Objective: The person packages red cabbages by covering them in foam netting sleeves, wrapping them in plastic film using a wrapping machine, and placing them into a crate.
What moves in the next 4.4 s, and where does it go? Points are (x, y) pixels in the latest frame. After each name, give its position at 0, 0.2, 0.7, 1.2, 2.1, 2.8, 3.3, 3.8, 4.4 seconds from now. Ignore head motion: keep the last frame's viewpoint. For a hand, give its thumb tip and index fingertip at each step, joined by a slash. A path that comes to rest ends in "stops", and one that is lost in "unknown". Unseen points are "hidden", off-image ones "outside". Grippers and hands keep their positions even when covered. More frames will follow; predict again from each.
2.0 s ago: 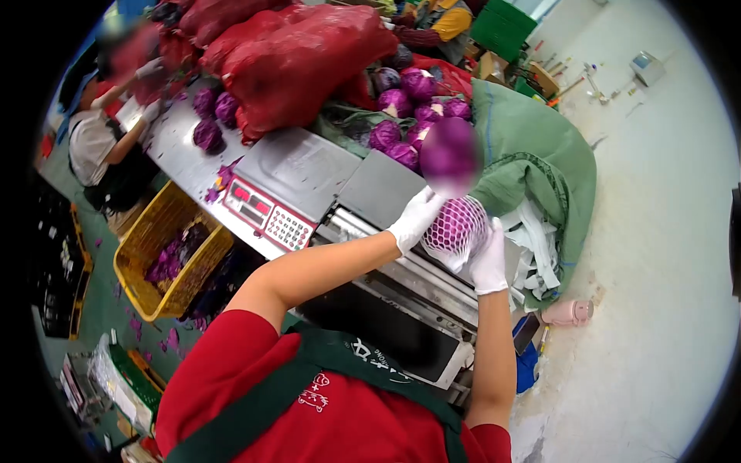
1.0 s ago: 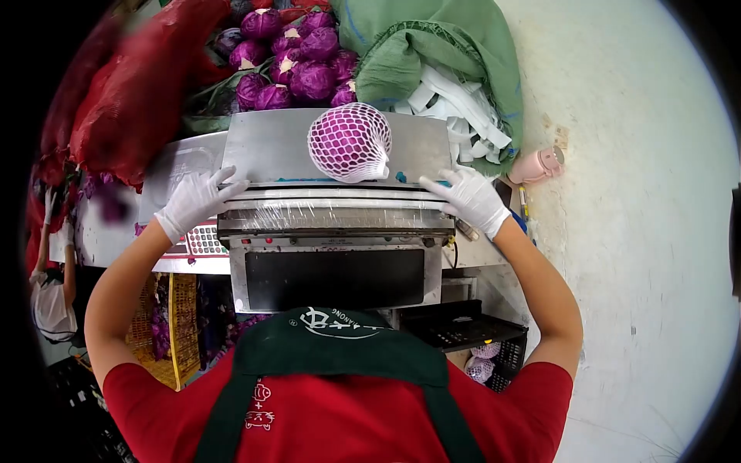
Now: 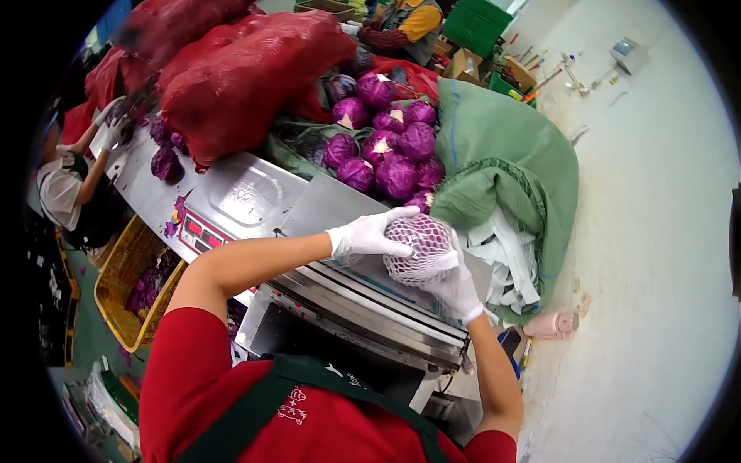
red cabbage in white foam net: (417, 249) (400, 319) (358, 378) (356, 403) (318, 432) outside outside hidden hidden
clear plastic film sheet: (388, 269) (373, 314) (347, 349) (332, 379) (334, 418) outside outside hidden hidden
left hand: (402, 261)/(414, 216) (392, 292)/(397, 303) (325, 383)/(326, 364) (274, 359)/(280, 373) (330, 407)/(330, 411) (407, 447)/(414, 436) (413, 454)/(413, 448) (361, 420)/(367, 415) (143, 161)/(134, 157)
right hand: (425, 282)/(442, 237) (411, 346)/(421, 302) (387, 402)/(376, 386) (427, 414)/(419, 422) (328, 395)/(327, 381) outside outside outside (256, 242)/(255, 203)

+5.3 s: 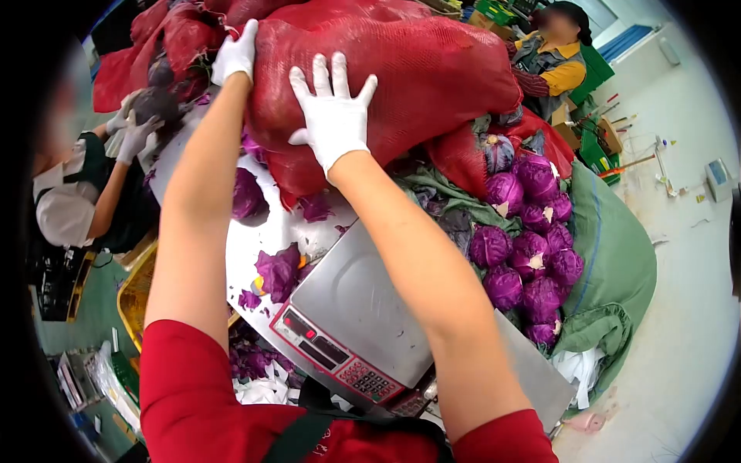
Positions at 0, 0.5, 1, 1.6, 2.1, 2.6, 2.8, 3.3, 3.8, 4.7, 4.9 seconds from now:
red cabbage: (243, 194) (243, 194) (243, 194) (243, 194) (236, 191) (329, 304) (383, 322) (387, 292) (402, 314) (394, 308) (394, 308)
red mesh sack of cabbages: (376, 87) (373, 90) (380, 105) stops
left hand: (256, 22)/(229, 35) (235, 48)/(202, 61) (158, 209)/(177, 219) (227, 216)/(193, 180) (232, 176)/(223, 165) (338, 322)/(295, 266) (397, 337)/(355, 289) (375, 312)/(368, 267) (394, 328)/(371, 295) outside outside
right hand: (293, 132)/(296, 69) (319, 148)/(315, 92) (543, 404)/(534, 385) outside outside outside outside (573, 447)/(572, 442) (592, 362)/(589, 362) outside outside

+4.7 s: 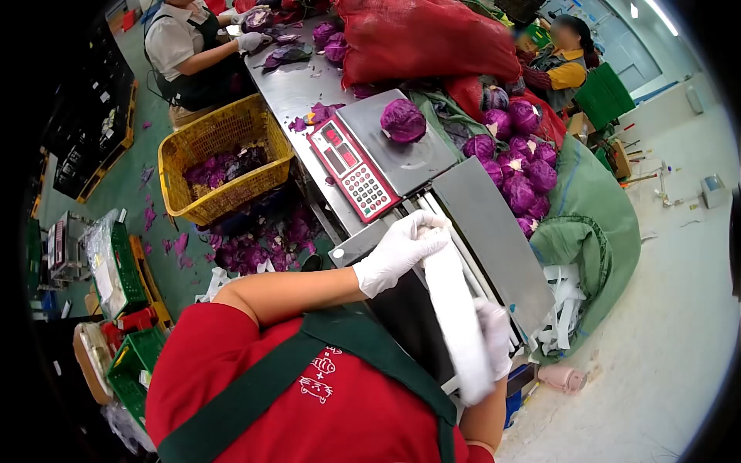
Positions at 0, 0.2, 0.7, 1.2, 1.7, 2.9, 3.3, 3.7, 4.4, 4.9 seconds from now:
red cabbage: (403, 122) (403, 122) (403, 122) (404, 137) (356, 152) (529, 262) (518, 263) (520, 263) (520, 263) (527, 261)
white foam net sleeve: (455, 313) (424, 318) (407, 206) (404, 125) (353, 150) (529, 272) (518, 268) (521, 269) (521, 269) (531, 260)
clear plastic film sheet: hidden hidden hidden hidden hidden (462, 281) (462, 281) (462, 281) (499, 291) (506, 271)
left hand: (448, 240)/(447, 236) (442, 234)/(443, 230) (374, 199)/(378, 206) (384, 110)/(379, 111) (357, 119)/(374, 140) (539, 241)/(540, 234) (539, 235)/(530, 249) (522, 227)/(525, 213) (482, 240)/(473, 241) (524, 255)/(533, 238)
right hand: (475, 301)/(454, 302) (446, 228)/(445, 210) (432, 166)/(421, 166) (429, 132)/(422, 138) (402, 141)/(387, 138) (549, 268)/(536, 254) (546, 264)/(535, 251) (542, 284)/(549, 277) (538, 339)/(536, 341) (522, 277)/(546, 258)

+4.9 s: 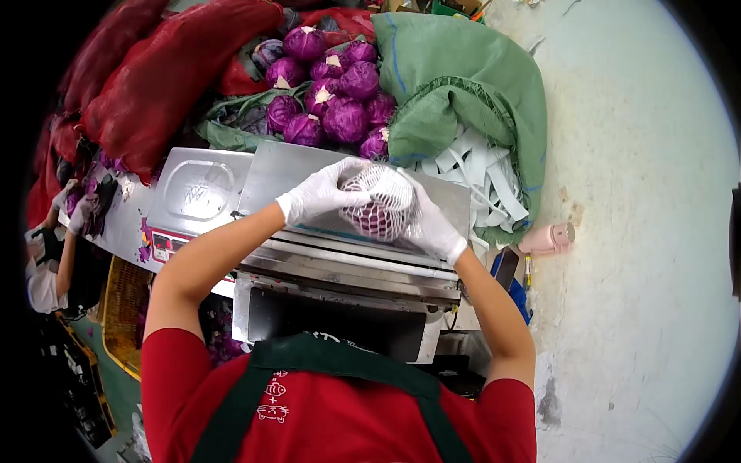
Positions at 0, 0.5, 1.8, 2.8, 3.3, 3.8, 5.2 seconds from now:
red cabbage: (377, 203) (352, 339) (361, 376) (420, 459) (447, 396) stops
white foam net sleeve: (379, 200) (352, 338) (361, 374) (421, 460) (447, 396) stops
clear plastic film sheet: (370, 226) (345, 317) (361, 372) (417, 455) (446, 396) stops
left hand: (368, 201)/(372, 167) (339, 304)/(352, 325) (352, 365)/(358, 360) (415, 400)/(421, 392) (385, 396)/(384, 392) (291, 307)/(297, 306) (394, 289)/(394, 277)
right hand: (389, 221)/(405, 172) (376, 356)/(358, 333) (357, 372)/(354, 365) (442, 453)/(435, 441) (458, 401)/(455, 390) (515, 401)/(513, 393) (465, 405)/(483, 405)

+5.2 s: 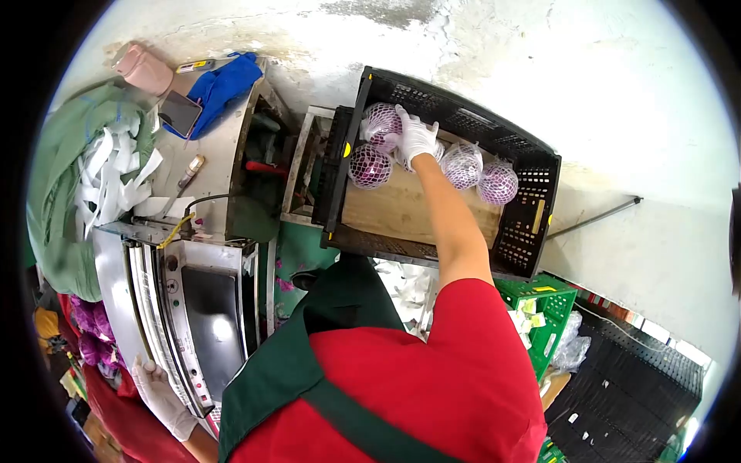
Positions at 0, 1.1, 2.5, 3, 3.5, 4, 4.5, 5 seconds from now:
red cabbage: hidden (81, 343) (180, 426) (182, 431) stops
white foam net sleeve: hidden hidden hidden (64, 324) (170, 409) (231, 444) (195, 426) (180, 428)
left hand: (137, 368)/(136, 353) (90, 342)/(77, 354) (185, 422)/(175, 440) (185, 427)/(187, 450) (155, 425)/(146, 417) (184, 440)/(185, 441) (203, 436)/(202, 432) (194, 451)/(185, 428)
right hand: (389, 140)/(401, 108) (203, 237)/(212, 234) (98, 206)/(90, 200) (53, 300)/(50, 298) (163, 412)/(164, 405) (186, 455)/(186, 444) (186, 436)/(178, 428) (169, 425)/(173, 419)

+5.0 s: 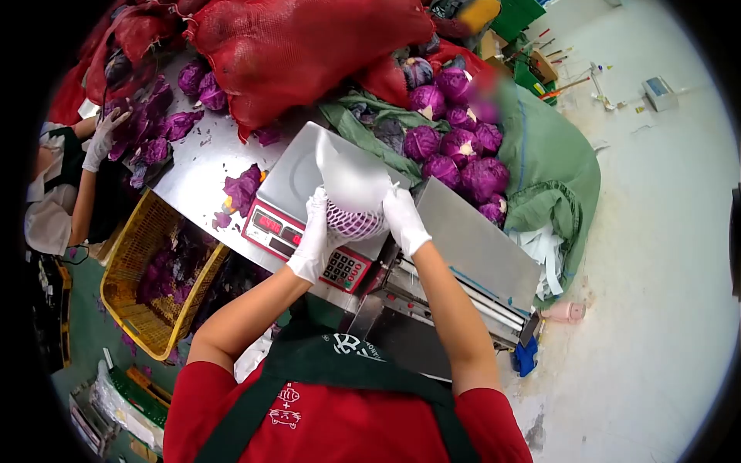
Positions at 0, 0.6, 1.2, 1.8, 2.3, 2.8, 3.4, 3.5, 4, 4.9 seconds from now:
red cabbage: (354, 211) (420, 346) (527, 282) stops
red cabbage: (421, 142) (421, 142) (421, 142) (425, 139) (445, 149) (466, 245) (501, 304) (494, 328) (449, 330) (202, 223)
white foam net sleeve: (352, 191) (417, 355) (526, 289) stops
small knife: (512, 340) (512, 340) (512, 340) (512, 340) (512, 340) (512, 340) (512, 340) (512, 340) (512, 340) (483, 261)
left hand: (318, 189)/(341, 192) (395, 317)/(423, 311) (423, 196)/(405, 170) (437, 146)/(421, 122) (427, 122)/(449, 145) (450, 224)/(458, 247) (467, 271)/(475, 269) (481, 294)/(495, 296) (442, 320)/(464, 315) (206, 234)/(181, 206)
right hand: (376, 187)/(369, 190) (451, 315)/(433, 318) (551, 273)/(530, 266) (543, 269)/(534, 264) (526, 238)/(546, 204) (507, 236)/(476, 217) (548, 294)/(515, 279) (535, 315)/(511, 304) (524, 328)/(528, 323) (470, 280)/(469, 257)

